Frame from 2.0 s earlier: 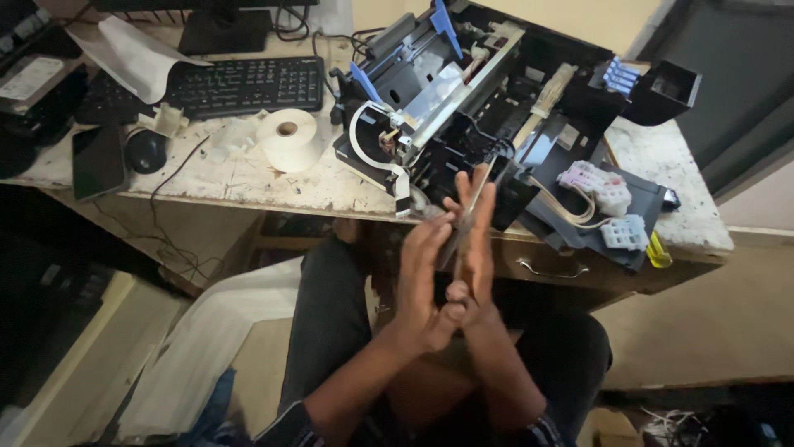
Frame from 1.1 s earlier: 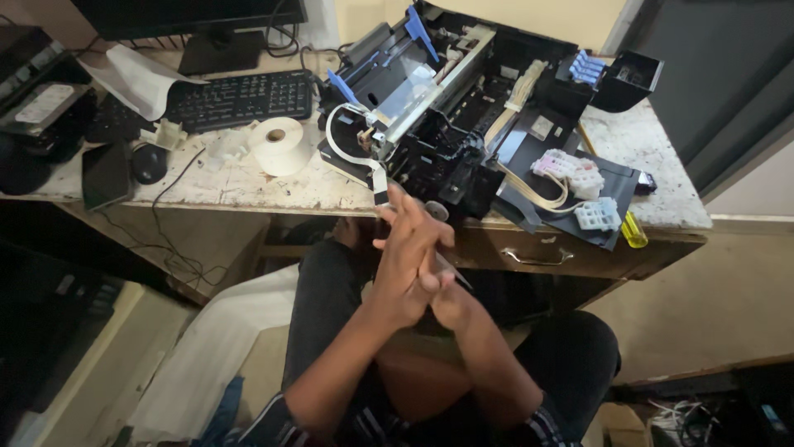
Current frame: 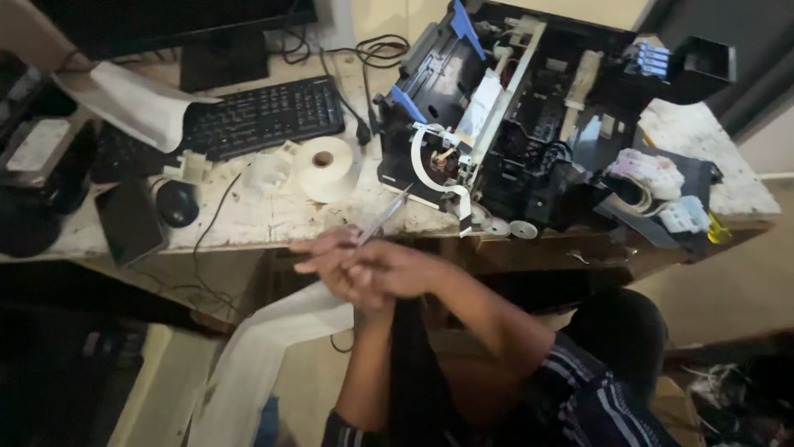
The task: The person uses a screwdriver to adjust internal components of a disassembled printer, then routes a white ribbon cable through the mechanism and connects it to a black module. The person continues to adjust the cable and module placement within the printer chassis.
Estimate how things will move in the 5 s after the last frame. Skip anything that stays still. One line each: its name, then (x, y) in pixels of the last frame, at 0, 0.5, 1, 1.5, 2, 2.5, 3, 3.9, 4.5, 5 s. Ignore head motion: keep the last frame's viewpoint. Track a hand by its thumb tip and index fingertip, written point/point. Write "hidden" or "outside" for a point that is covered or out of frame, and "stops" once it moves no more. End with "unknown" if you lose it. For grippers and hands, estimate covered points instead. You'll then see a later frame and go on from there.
metal tweezers: (383, 215) (401, 228) (440, 282) (528, 268) (546, 184) (499, 180) (500, 176) (489, 172) (494, 176) (631, 162)
left hand: (361, 269)/(352, 248) (376, 259)/(335, 241) (433, 272)/(444, 273) (508, 241)/(513, 251) (477, 204)/(469, 216) (437, 184)/(405, 170) (435, 193)/(419, 179) (442, 189)/(428, 180) (442, 190)/(430, 182) (433, 200)/(425, 190)
right hand: (345, 284)/(335, 285) (384, 254)/(342, 262) (436, 343)/(462, 361) (522, 279)/(532, 263) (544, 194)/(582, 202) (491, 161)/(508, 188) (490, 156)/(503, 186) (484, 155)/(491, 180) (484, 160)/(498, 186) (672, 206)/(661, 208)

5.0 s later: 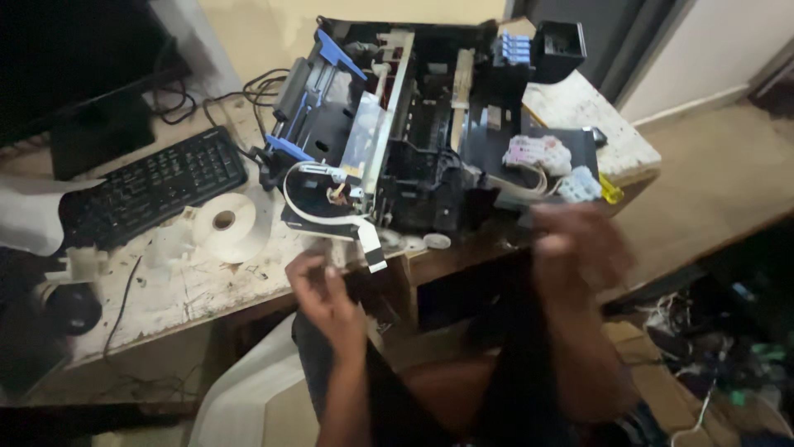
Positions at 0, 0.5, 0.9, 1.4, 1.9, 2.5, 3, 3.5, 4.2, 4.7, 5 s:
metal tweezers: (514, 171) (605, 124) (588, 121) (583, 121) (590, 131) hidden hidden hidden hidden hidden hidden
disassembled black printer: (419, 130) (419, 130) (419, 130) (429, 131) (418, 141) (414, 141) (428, 137) (441, 145) (438, 136) (402, 130) (402, 130)
left hand: (331, 269)/(321, 260) (374, 281)/(342, 278) (511, 224)/(470, 194) (482, 208)/(481, 169) (461, 240)/(433, 213) (454, 253)/(419, 231) (408, 250)/(373, 224) (402, 274)/(383, 275) (388, 279)/(377, 278) (306, 250)/(292, 242) (298, 229)/(278, 215)
right hand: (553, 231)/(548, 228) (592, 128)/(592, 106) (602, 130)/(600, 115) (604, 130)/(598, 121) (597, 129)/(600, 109) (517, 128)/(526, 98) (526, 156)/(556, 118) (548, 240)/(556, 186) (525, 231)/(525, 163) (480, 166)/(474, 152) (395, 167)/(410, 149)

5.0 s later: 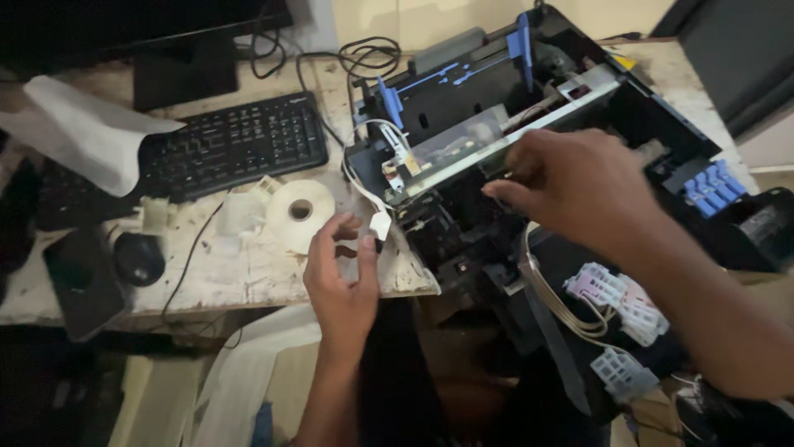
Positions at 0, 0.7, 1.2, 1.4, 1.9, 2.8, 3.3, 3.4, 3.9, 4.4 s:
white ribbon cable: (351, 174) (351, 174) (351, 174) (351, 174) (351, 174) (405, 195) (421, 203) (427, 202) (448, 192) (484, 176)
left hand: (368, 235)/(350, 213) (371, 239)/(352, 216) (395, 237)/(390, 225) (410, 210)/(414, 195) (391, 211)/(387, 204) (382, 224)/(375, 190) (397, 223)/(391, 206) (412, 223)/(403, 202) (441, 207)/(434, 188) (476, 197)/(473, 178)
right hand: (495, 194)/(517, 176) (517, 172)/(538, 161) (536, 160)/(546, 148) (526, 173)/(535, 155) (491, 207)/(511, 172) (419, 224)/(447, 202) (473, 190)/(481, 184) (484, 184)/(498, 170) (501, 182)/(494, 155) (490, 185)/(490, 148)

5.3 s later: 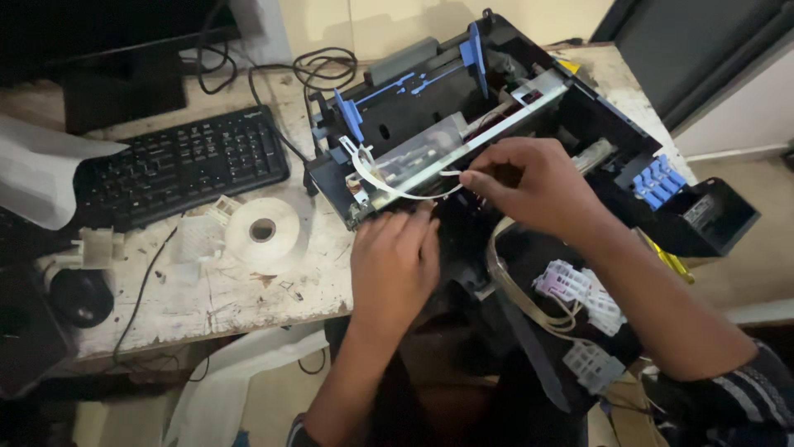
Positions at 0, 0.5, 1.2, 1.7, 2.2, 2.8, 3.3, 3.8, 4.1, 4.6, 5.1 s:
white ribbon cable: (407, 195) (417, 183) (416, 195) (415, 199) (413, 200) (412, 167) (420, 171) (422, 160) (413, 167) (413, 183) (402, 206)
left hand: (435, 223)/(430, 201) (438, 208)/(436, 176) (444, 214)/(445, 216) (438, 215)/(444, 202) (440, 218)/(443, 200) (439, 221)/(439, 185) (442, 219)/(438, 190) (464, 224)/(456, 172) (463, 225)/(454, 177) (463, 224)/(454, 187) (462, 222)/(454, 190)
right hand: (468, 181)/(475, 179) (473, 186)/(463, 172) (471, 192)/(459, 168) (486, 193)/(458, 182) (486, 190)/(463, 186) (484, 188)/(444, 156) (473, 189)/(453, 165) (473, 184)/(453, 159) (466, 182)/(445, 156) (463, 192)/(458, 170) (468, 183)/(440, 172)

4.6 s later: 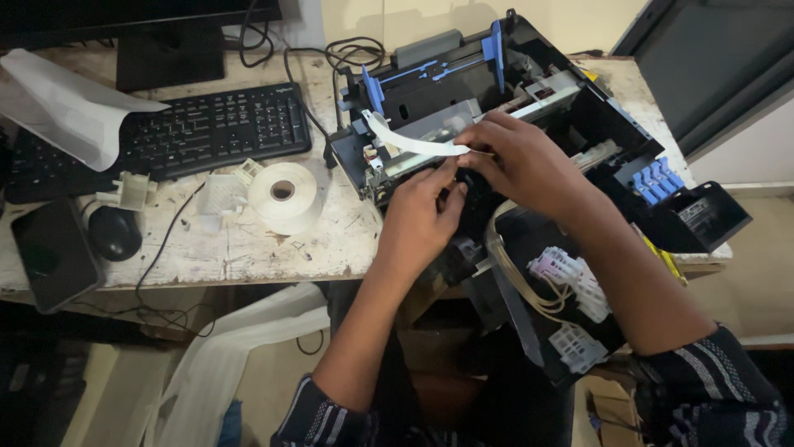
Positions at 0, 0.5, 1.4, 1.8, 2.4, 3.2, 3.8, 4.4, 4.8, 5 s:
white ribbon cable: (422, 148) (410, 169) (425, 140) (424, 142) (428, 151) (425, 152) (427, 157) (432, 158) stops
left hand: (464, 189)/(458, 156) (463, 187)/(458, 158) (461, 189)/(456, 148) (460, 191)/(454, 154) (453, 185)/(446, 158) (454, 176)/(447, 184) (450, 173)/(448, 164) (456, 174)/(453, 168) stops
right hand: (466, 159)/(463, 140) (471, 153)/(446, 139) (472, 151)/(462, 131) (466, 152)/(461, 136) (477, 156)/(470, 143) (471, 159)/(465, 147) (474, 157)/(468, 146) (476, 164)/(475, 152) stops

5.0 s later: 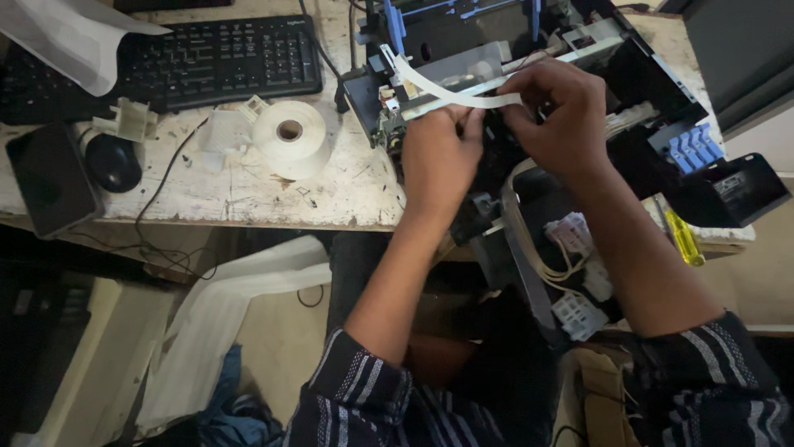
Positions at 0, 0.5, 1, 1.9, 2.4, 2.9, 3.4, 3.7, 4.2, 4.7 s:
left hand: (480, 112)/(476, 114) (479, 112)/(473, 122) (482, 111)/(475, 113) (480, 113)/(473, 114) (484, 113)/(477, 110) (482, 113)/(475, 115) (480, 112)/(469, 130) (479, 111)/(469, 125) (481, 115)/(470, 129) (482, 112)/(471, 122)

